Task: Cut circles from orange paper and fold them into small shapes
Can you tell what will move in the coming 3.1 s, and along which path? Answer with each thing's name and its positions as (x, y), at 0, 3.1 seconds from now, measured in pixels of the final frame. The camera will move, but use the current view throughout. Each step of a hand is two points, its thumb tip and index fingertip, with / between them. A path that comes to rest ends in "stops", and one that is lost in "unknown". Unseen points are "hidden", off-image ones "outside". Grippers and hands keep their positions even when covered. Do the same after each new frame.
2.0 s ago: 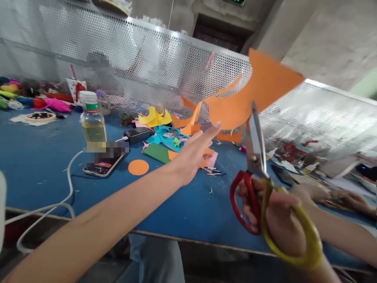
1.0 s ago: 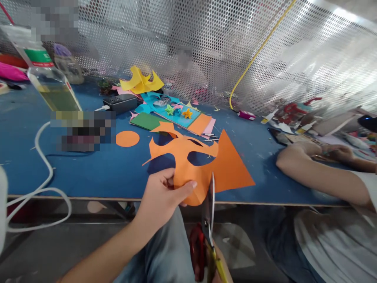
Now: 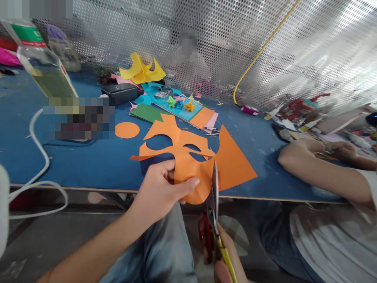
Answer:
left hand: (201, 178)/(195, 176) (190, 173)/(185, 176)
right hand: (202, 238)/(196, 230) (223, 230)/(207, 247)

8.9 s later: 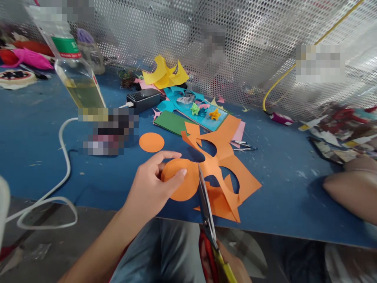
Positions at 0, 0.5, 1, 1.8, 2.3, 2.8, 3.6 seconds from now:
orange paper sheet with holes: (219, 161) (218, 163) (219, 166) (221, 173) stops
large orange paper circle: (181, 179) (179, 178) (180, 179) (185, 188) (184, 187) (182, 185) (181, 181)
left hand: (185, 170)/(179, 157) (183, 169)/(179, 156) (184, 170)/(181, 156) (193, 179)/(189, 163) (189, 178)/(186, 163) (188, 177)/(186, 163) (187, 175)/(184, 161)

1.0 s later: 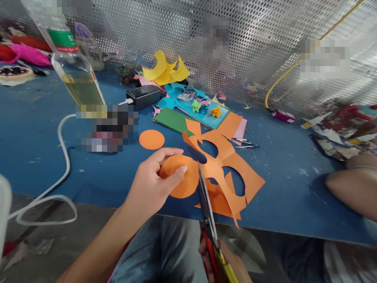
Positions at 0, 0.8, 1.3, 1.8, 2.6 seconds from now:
orange paper sheet with holes: (220, 163) (222, 170) stops
large orange paper circle: (180, 176) (185, 185) (184, 185) (183, 182) (181, 179)
left hand: (185, 167)/(181, 153) (193, 176)/(189, 160) (190, 175)/(187, 160) (189, 174)/(186, 160) (188, 172)/(185, 158)

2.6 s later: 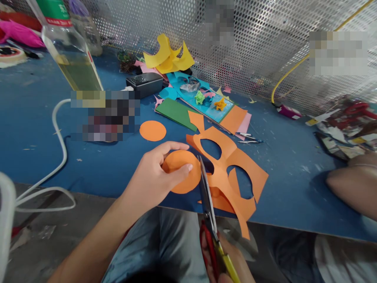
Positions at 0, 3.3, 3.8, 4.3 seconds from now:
red and yellow scissors: (211, 222) (280, 158) (244, 154) (251, 152)
orange paper sheet with holes: (226, 164) (241, 22) (171, 42) (172, 39)
large orange paper circle: (182, 171) (160, 189) stops
left hand: (191, 164)/(187, 150) (198, 19)/(210, 24) (186, 19)/(179, 8) (275, 141)/(250, 128)
right hand: (204, 222)/(203, 245) (270, 163)/(269, 167) (249, 165)/(248, 159) (253, 162)/(252, 157)

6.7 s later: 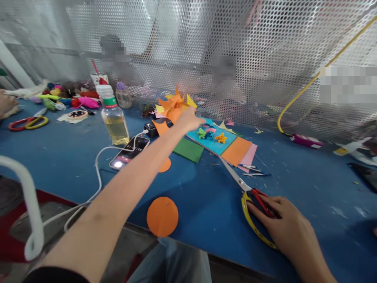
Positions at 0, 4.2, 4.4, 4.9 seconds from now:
white charging cable: (99, 185) (105, 209) (106, 214) (110, 218)
left hand: (212, 128)/(206, 124) (110, 174)/(110, 178) (111, 176)/(110, 180) (112, 174)/(112, 178)

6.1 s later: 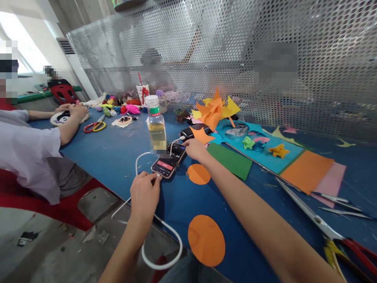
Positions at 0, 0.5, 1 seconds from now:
white charging cable: (164, 223) (155, 216) (143, 216)
left hand: (159, 175)/(161, 178) (142, 183)/(135, 176) (109, 164)/(108, 161)
right hand: (180, 148)/(182, 145) (193, 178)/(186, 166) outside/(128, 258)

